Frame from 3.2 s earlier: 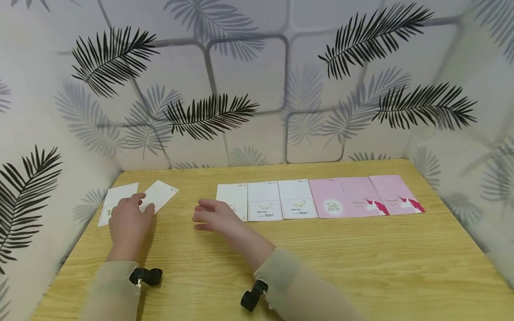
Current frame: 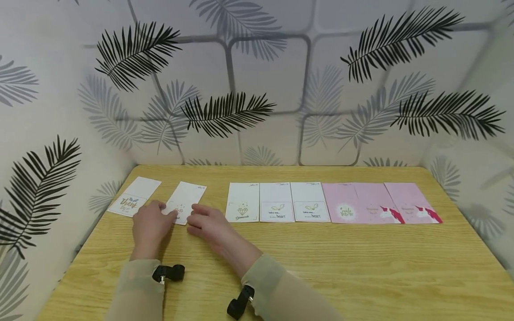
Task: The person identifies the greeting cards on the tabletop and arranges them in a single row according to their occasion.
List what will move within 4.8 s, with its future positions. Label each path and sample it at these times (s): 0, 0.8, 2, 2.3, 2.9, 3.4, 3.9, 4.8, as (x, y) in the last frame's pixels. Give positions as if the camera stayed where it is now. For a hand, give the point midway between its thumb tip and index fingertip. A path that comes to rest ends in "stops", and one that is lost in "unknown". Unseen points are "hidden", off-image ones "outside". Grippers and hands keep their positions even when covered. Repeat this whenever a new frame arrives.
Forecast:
white greeting card with gold diamond: (184, 202) (189, 201) (209, 194) (210, 197) (210, 201) stops
left hand: (178, 206) (183, 206) (199, 198) (200, 200) (201, 203) (201, 204) (201, 205) (196, 200)
right hand: (196, 208) (196, 208) (226, 203) (227, 205) (225, 208) (223, 209) stops

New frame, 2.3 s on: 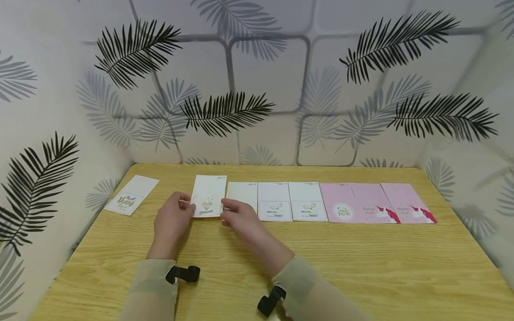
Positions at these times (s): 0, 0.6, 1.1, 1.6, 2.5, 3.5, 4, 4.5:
left hand: (198, 199) (200, 202) (199, 203) (199, 203) (194, 199) (150, 186) (140, 188) (135, 194)
right hand: (225, 204) (223, 207) (222, 208) (219, 209) (218, 209) (197, 200) (191, 204) (190, 208)

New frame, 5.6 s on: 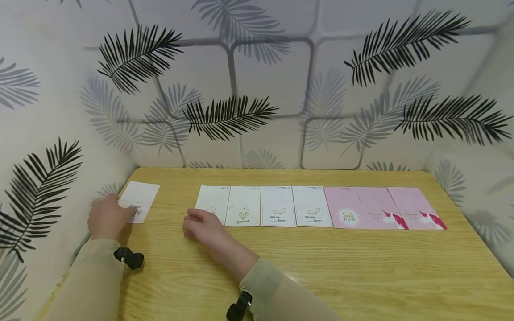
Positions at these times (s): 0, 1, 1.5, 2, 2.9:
white thank-you greeting card: (136, 202) (162, 198) (174, 200) (177, 202) (178, 203)
left hand: (138, 201) (153, 193) (165, 196) (172, 200) (173, 201)

